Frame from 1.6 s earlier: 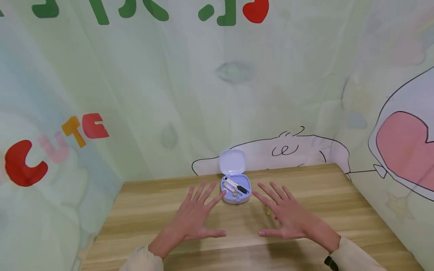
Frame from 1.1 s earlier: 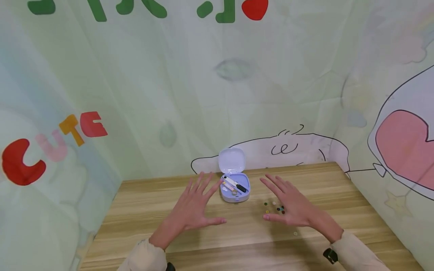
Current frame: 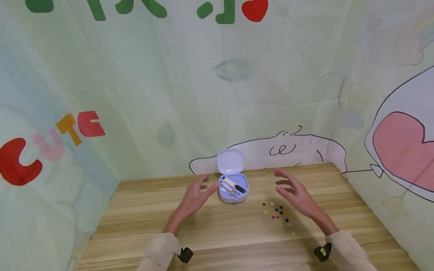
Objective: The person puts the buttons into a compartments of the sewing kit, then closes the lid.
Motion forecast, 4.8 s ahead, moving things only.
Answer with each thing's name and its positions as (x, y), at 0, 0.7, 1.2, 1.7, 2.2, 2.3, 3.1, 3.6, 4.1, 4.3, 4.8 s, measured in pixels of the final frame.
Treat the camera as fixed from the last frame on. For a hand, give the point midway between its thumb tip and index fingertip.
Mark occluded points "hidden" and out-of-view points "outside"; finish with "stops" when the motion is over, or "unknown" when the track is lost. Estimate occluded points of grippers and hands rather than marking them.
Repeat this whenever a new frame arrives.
left hand: (206, 178) (211, 180) (213, 185) stops
right hand: (267, 178) (267, 180) (264, 185) (258, 194) (257, 200) (258, 201) (256, 204) (255, 205) (254, 207) (254, 208) (250, 200)

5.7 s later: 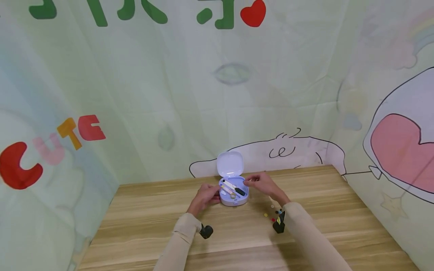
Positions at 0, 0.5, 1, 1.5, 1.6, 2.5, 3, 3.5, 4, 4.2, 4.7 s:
beige button: hidden hidden (272, 206) (272, 206) (272, 206) (272, 206) (272, 206) (271, 206) (270, 204) (268, 202) (264, 195)
right hand: (236, 182) (233, 175) (243, 176) (255, 187) (257, 190) (263, 204) (262, 205) (263, 205) (263, 202) (261, 199) (255, 192)

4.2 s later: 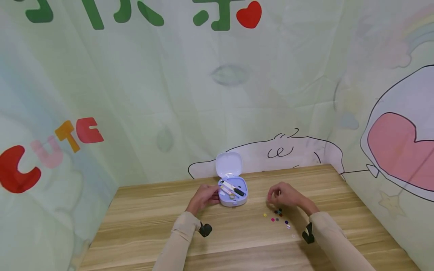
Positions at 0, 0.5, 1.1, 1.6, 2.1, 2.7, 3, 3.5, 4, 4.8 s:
beige button: (267, 202) (263, 195) (252, 187) (244, 183) hidden hidden hidden hidden hidden hidden
right hand: (260, 199) (254, 193) (243, 186) (235, 182) (235, 176) (245, 183) (249, 190) (253, 207) (254, 213) (253, 213)

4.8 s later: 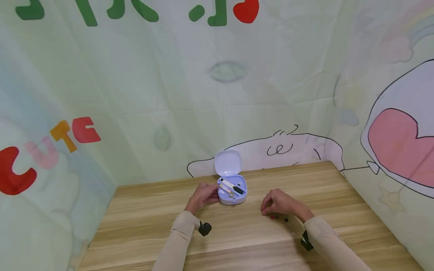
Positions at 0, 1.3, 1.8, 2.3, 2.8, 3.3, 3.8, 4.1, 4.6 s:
yellow button: (262, 213) (249, 194) (243, 183) (239, 184) stops
right hand: (253, 211) (240, 193) (235, 182) (234, 178) (241, 176) (253, 183) (265, 196) (268, 204) (270, 207)

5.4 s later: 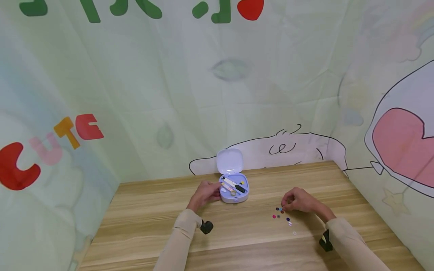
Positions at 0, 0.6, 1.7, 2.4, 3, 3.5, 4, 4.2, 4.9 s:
black button: (282, 205) (282, 206) (260, 190) (248, 181) (246, 185) stops
right hand: (274, 206) (274, 206) (251, 189) (238, 179) (236, 176) (247, 178) (259, 189) (264, 198) (267, 207)

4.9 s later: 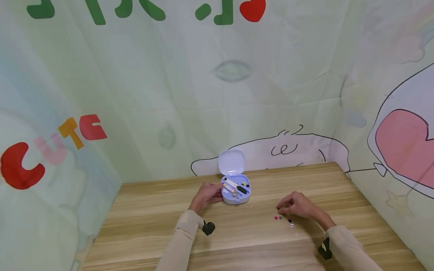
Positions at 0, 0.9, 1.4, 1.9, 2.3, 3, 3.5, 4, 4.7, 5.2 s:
dark navy button: (279, 209) (278, 210) (275, 208) (267, 199) (262, 194) (252, 185) (247, 179) (243, 178) stops
right hand: (269, 209) (269, 208) (266, 205) (259, 198) (253, 192) (244, 183) (239, 178) (235, 174) (237, 171) (247, 175)

